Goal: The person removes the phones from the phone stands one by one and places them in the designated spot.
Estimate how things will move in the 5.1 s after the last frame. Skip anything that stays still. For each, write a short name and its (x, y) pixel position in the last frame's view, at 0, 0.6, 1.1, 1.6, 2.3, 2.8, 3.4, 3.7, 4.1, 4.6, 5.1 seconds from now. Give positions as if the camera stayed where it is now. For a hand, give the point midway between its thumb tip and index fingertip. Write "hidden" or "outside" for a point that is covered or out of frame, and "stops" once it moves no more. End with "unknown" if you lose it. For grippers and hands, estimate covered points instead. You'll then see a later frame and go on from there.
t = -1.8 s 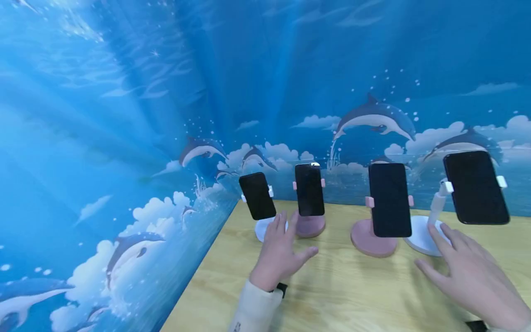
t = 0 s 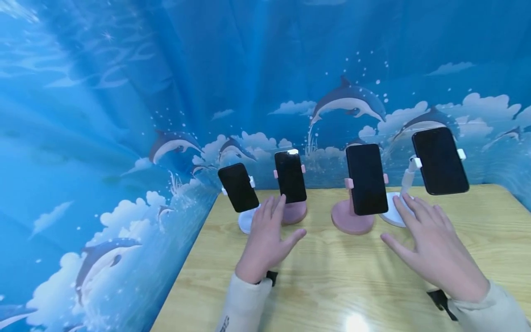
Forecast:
white phone stand: (247, 219) (247, 219) (247, 219) (247, 219) (247, 219) (255, 218) (253, 217) (252, 219) (250, 222) (250, 234) (295, 288)
black smartphone: (238, 187) (238, 187) (238, 187) (238, 187) (238, 187) (238, 188) (239, 188) (239, 189) (240, 191) (248, 200) (299, 231)
right hand: (389, 216) (390, 221) (390, 219) (391, 220) (392, 220) (396, 220) (385, 234) (382, 237) stops

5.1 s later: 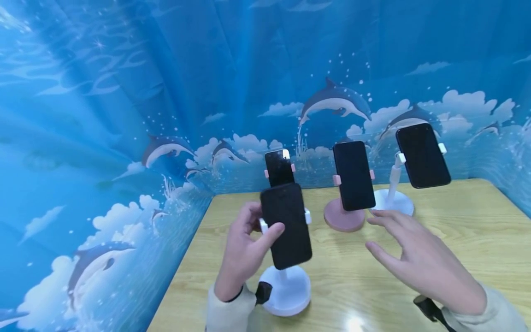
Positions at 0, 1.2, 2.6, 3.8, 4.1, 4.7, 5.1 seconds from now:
white phone stand: (284, 281) (343, 283) (339, 286) (337, 286) (332, 283) (343, 277) (344, 279)
black smartphone: (286, 226) (345, 247) (345, 247) (345, 246) (348, 248) (358, 247) (359, 250)
left hand: (276, 215) (324, 244) (325, 247) (327, 249) (334, 252) (347, 242) (350, 249)
right hand: (366, 230) (361, 233) (361, 239) (360, 228) (340, 224) (333, 215) (334, 231)

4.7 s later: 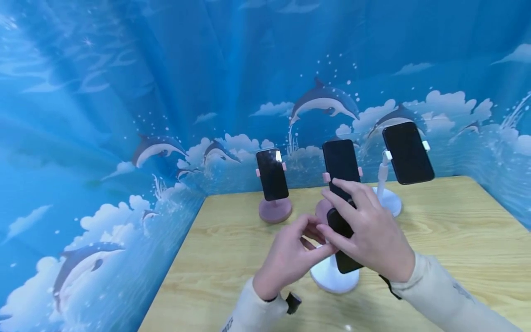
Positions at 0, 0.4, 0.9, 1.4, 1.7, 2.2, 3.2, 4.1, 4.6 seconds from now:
white phone stand: (332, 270) (333, 273) (333, 274) (334, 271) (333, 267) (335, 263) (330, 248) (325, 248) (324, 249)
black smartphone: (345, 240) (346, 243) (345, 245) (348, 242) (353, 246) (356, 258) (390, 252) (408, 273) (407, 274)
left hand: (335, 236) (338, 243) (334, 248) (338, 244) (336, 251) (340, 245) (332, 239) stops
right hand: (321, 209) (322, 225) (325, 227) (327, 224) (334, 226) (338, 235) (367, 233) (382, 242) (382, 240)

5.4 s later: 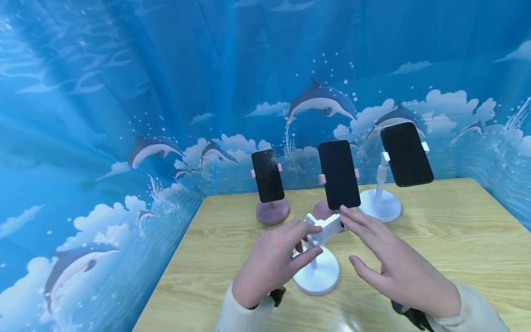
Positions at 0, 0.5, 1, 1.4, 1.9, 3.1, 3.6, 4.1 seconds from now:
left hand: (322, 243) (324, 243) (323, 242) (322, 239) (323, 240) (320, 242) (311, 233) (310, 231)
right hand: (344, 237) (344, 241) (344, 239) (342, 239) (343, 240) (343, 245) (339, 249) (337, 250)

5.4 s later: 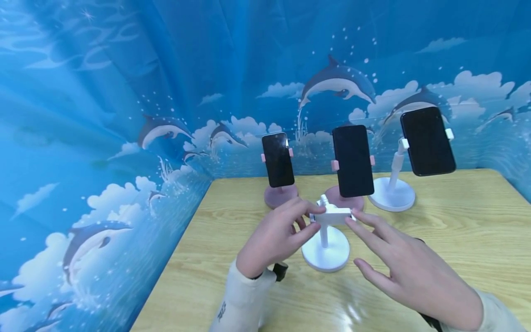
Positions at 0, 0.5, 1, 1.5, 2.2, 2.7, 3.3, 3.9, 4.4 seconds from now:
white phone stand: (324, 233) (325, 234) (325, 235) (325, 236) (326, 235) (332, 238) (331, 238) (293, 222) (258, 215)
left hand: (322, 221) (323, 221) (323, 222) (322, 215) (316, 214) (331, 219) (332, 219) (291, 200) (253, 198)

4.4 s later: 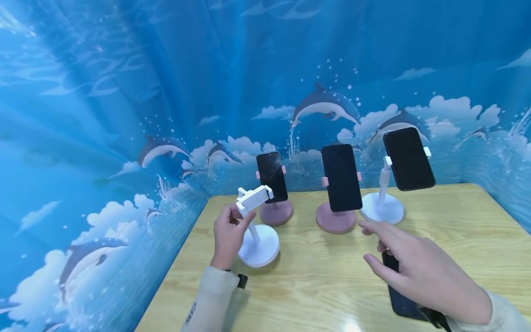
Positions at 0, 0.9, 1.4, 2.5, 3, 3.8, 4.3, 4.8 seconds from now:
white phone stand: (252, 228) (236, 216) (235, 206) stops
pink phone stand: (276, 208) (276, 208) (276, 208) (276, 208) (278, 210) (281, 224) (306, 263) (321, 275)
black smartphone with silver rim: (272, 177) (272, 177) (272, 177) (272, 177) (272, 179) (278, 192) (318, 240) (341, 247)
left hand: (248, 212) (229, 205) (230, 199) (231, 201) (273, 226) (294, 244) (331, 292) (320, 288)
right hand: (359, 238) (361, 235) (356, 245) (363, 259) (363, 262) (365, 261) (359, 260) (355, 226)

